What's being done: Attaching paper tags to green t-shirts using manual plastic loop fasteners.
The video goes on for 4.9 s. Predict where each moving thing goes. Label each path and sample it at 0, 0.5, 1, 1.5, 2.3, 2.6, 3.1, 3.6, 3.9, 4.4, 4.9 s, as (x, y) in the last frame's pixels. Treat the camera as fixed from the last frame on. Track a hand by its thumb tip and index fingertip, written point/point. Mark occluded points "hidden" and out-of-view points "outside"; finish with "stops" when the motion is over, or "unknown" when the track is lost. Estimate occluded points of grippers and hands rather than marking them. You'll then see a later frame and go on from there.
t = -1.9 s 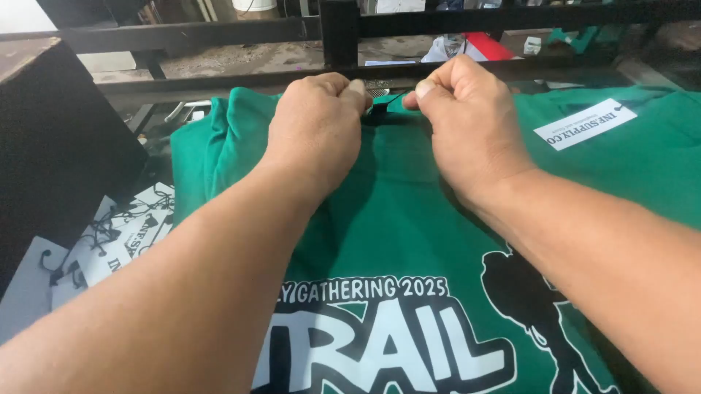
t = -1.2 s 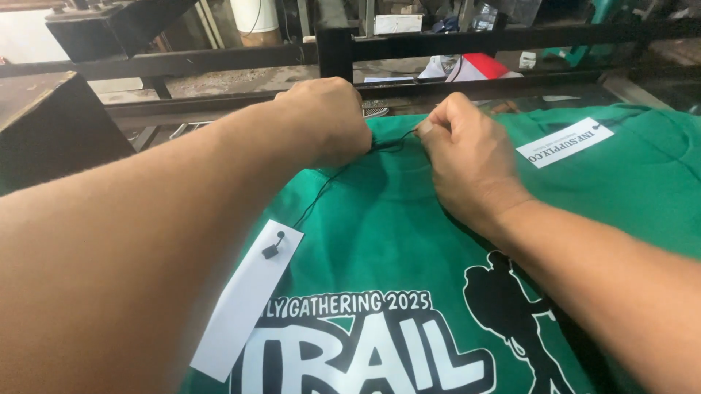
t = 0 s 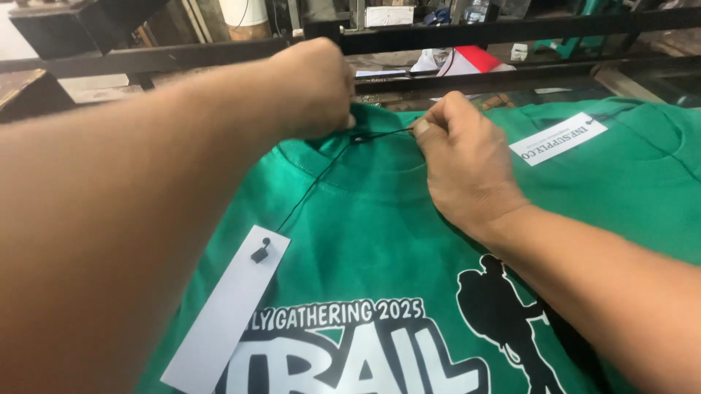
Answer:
green printed t-shirt: (356, 285) (347, 302) (347, 302) (347, 302) (346, 309) (353, 311) (355, 328) (360, 326) (361, 328) (367, 328) (369, 325)
white paper tag with black loop: (226, 311) (299, 235) (326, 195) stops
left hand: (352, 123)/(335, 98) (306, 152)/(297, 163) (328, 217)/(298, 213) (508, 283)/(521, 193) outside/(493, 309) outside/(514, 351) outside/(521, 357) outside/(522, 370) outside/(555, 377) outside/(550, 391) outside/(520, 392)
right hand: (425, 122)/(431, 139) (509, 112)/(502, 119) (528, 146)/(512, 155) (538, 235)/(537, 252) (518, 305)/(521, 313) (497, 289)/(511, 298) (514, 295)/(532, 312) (503, 298)/(526, 306) (515, 300)/(523, 314) (513, 289)/(529, 326) (519, 305)/(556, 340)

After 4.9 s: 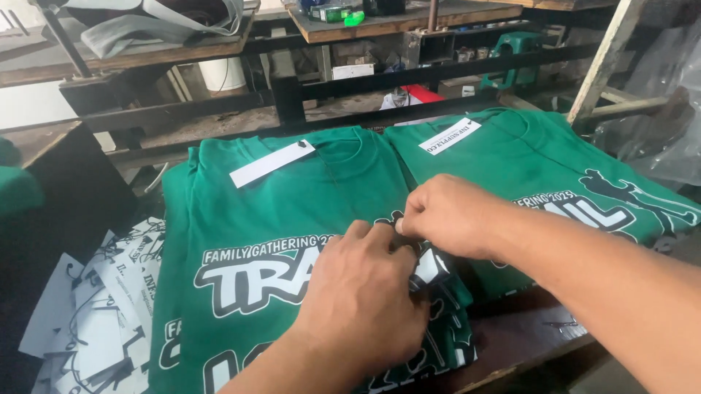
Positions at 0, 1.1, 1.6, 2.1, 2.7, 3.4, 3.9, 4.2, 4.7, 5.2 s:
green printed t-shirt: (307, 246) (309, 250) (306, 249) (305, 243) (289, 252) (289, 253) (296, 252) (292, 249) (330, 234) (517, 165)
white paper tag with black loop: (272, 164) (272, 164) (272, 164) (272, 164) (260, 167) (266, 168) (266, 166) (267, 166) (287, 152) (452, 111)
left hand: (421, 294)/(401, 272) (423, 290)/(402, 238) (391, 264)/(393, 226) (396, 276)/(390, 231) (386, 289)/(380, 236) (361, 267)/(371, 229) (398, 322)/(387, 251) (394, 305)/(386, 258) (414, 252)/(416, 232) (627, 165)/(608, 170)
right hand: (403, 228)/(422, 241) (406, 223)/(413, 237) (422, 174)/(409, 196) (388, 180)/(398, 159) (361, 170)/(368, 130) (331, 181)/(335, 153) (347, 186)/(333, 155) (339, 196)/(327, 154) (367, 161)/(352, 124) (529, 144)/(528, 147)

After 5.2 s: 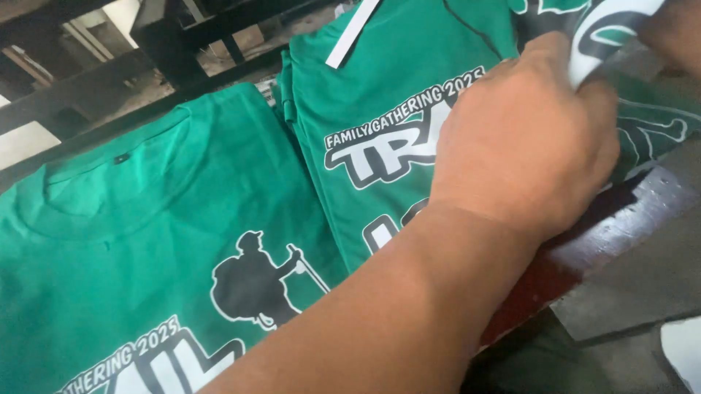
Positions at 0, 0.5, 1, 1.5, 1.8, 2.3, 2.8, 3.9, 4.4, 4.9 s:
green printed t-shirt: (427, 115) (457, 112) (450, 116) (485, 126) (482, 116) (450, 145) stops
white paper tag with black loop: (354, 31) (358, 47) (375, 42) (381, 43) (386, 48) stops
left hand: (590, 91)/(563, 97) (608, 104)/(609, 79) (570, 40)/(566, 77) (670, 111)/(560, 56) (366, 133)/(320, 141) (281, 139)/(258, 137) (138, 265)/(89, 226) (234, 256)/(197, 214) (380, 293)/(343, 207) (432, 222)/(383, 149)
right hand: (459, 63)/(463, 65) (486, 122)/(491, 107) (497, 146)/(496, 106) (517, 147)/(505, 114) (523, 56)/outside (520, 47)/outside (362, 104)/(373, 35) (309, 122)/(303, 55) (437, 98)/(460, 16) (500, 107)/(505, 65)

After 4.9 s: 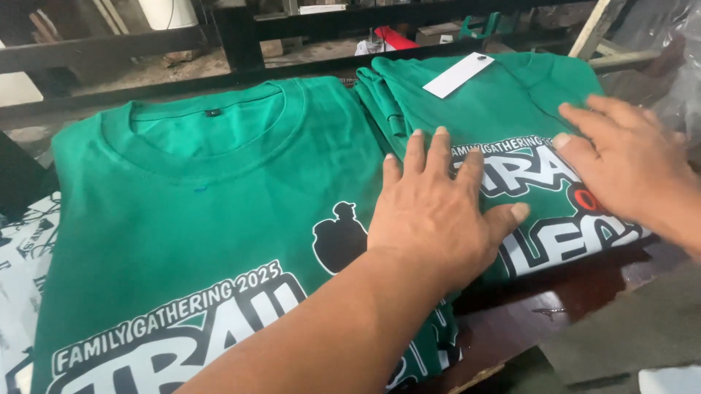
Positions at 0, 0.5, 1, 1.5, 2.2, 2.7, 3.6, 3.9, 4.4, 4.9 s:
green printed t-shirt: (515, 153) (515, 153) (519, 150) (558, 141) (425, 138) stops
left hand: (527, 202)/(475, 145) (537, 216)/(517, 173) (557, 286)/(547, 187) (521, 155)/(517, 151) (516, 200)/(498, 145) (231, 192)/(193, 154) (221, 196)/(182, 155) (207, 191)/(185, 155) (191, 212)/(182, 193) (31, 261)/outside
right hand: (562, 137)/(564, 108) (564, 147)/(546, 127) (583, 132)/(615, 118) (656, 122)/(645, 158) (578, 97)/(571, 85) (280, 176)/(264, 123) (267, 204)/(249, 154) (221, 179)/(220, 120) (231, 179)/(227, 119) (232, 180)/(228, 121)

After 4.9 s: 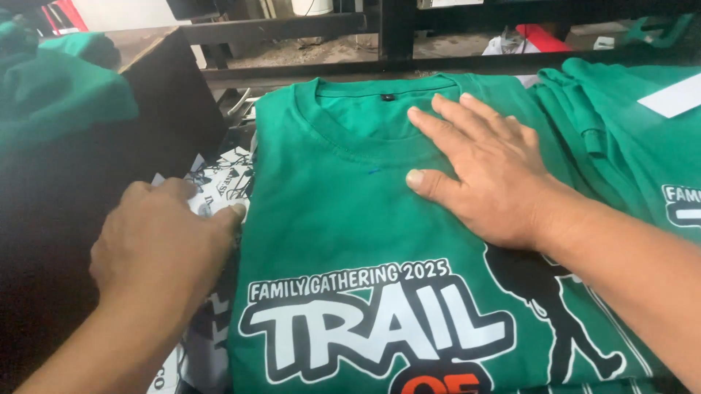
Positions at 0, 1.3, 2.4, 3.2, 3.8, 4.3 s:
white printed paper tag: hidden (182, 233) (193, 204) (239, 220) (299, 240) (277, 246)
black loop fastener: hidden hidden hidden (204, 180) (285, 191) (336, 172)
left hand: (238, 206)/(196, 191) (178, 218)/(187, 184) (157, 193)/(183, 161) (193, 210)/(209, 164) (281, 178)/(272, 144) (262, 203)/(255, 138)
right hand: (412, 173)/(413, 112) (413, 173)/(414, 113) (414, 175)/(415, 113) (413, 173)/(414, 114) (289, 198)/(281, 180) (369, 139)/(354, 129)

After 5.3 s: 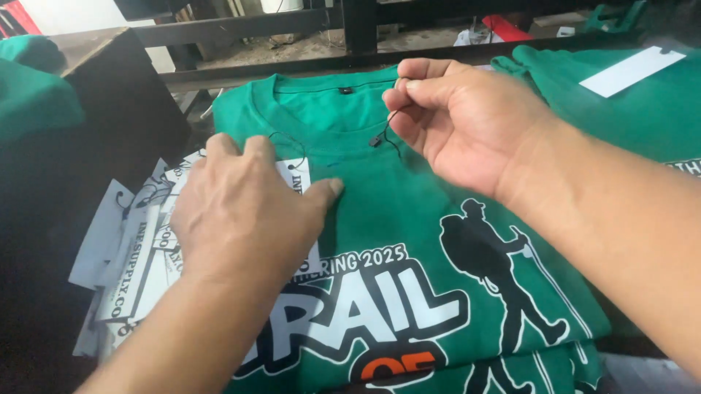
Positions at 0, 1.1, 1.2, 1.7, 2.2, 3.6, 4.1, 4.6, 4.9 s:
black loop fastener: (388, 129) (386, 142) (386, 140) (387, 147) (386, 147) (367, 80) (387, 124) (364, 132) (342, 133)
white printed paper tag: hidden hidden hidden hidden (152, 217) (366, 161) (320, 150) (306, 154) (285, 175)
left hand: (339, 178)/(268, 178) (105, 201)/(79, 227) (146, 235)/(110, 248) (166, 239)/(135, 242) (168, 232)/(142, 241) (394, 139)/(391, 119) (330, 121)/(343, 104) (314, 121)/(325, 111) (284, 136)/(297, 134)
right hand: (408, 89)/(404, 69) (400, 122)/(397, 98) (397, 119)/(394, 97) (395, 126)/(390, 107) (394, 132)/(387, 114) (391, 69)/(373, 46) (399, 111)/(389, 95) (364, 130)/(356, 138) (370, 154)/(374, 143)

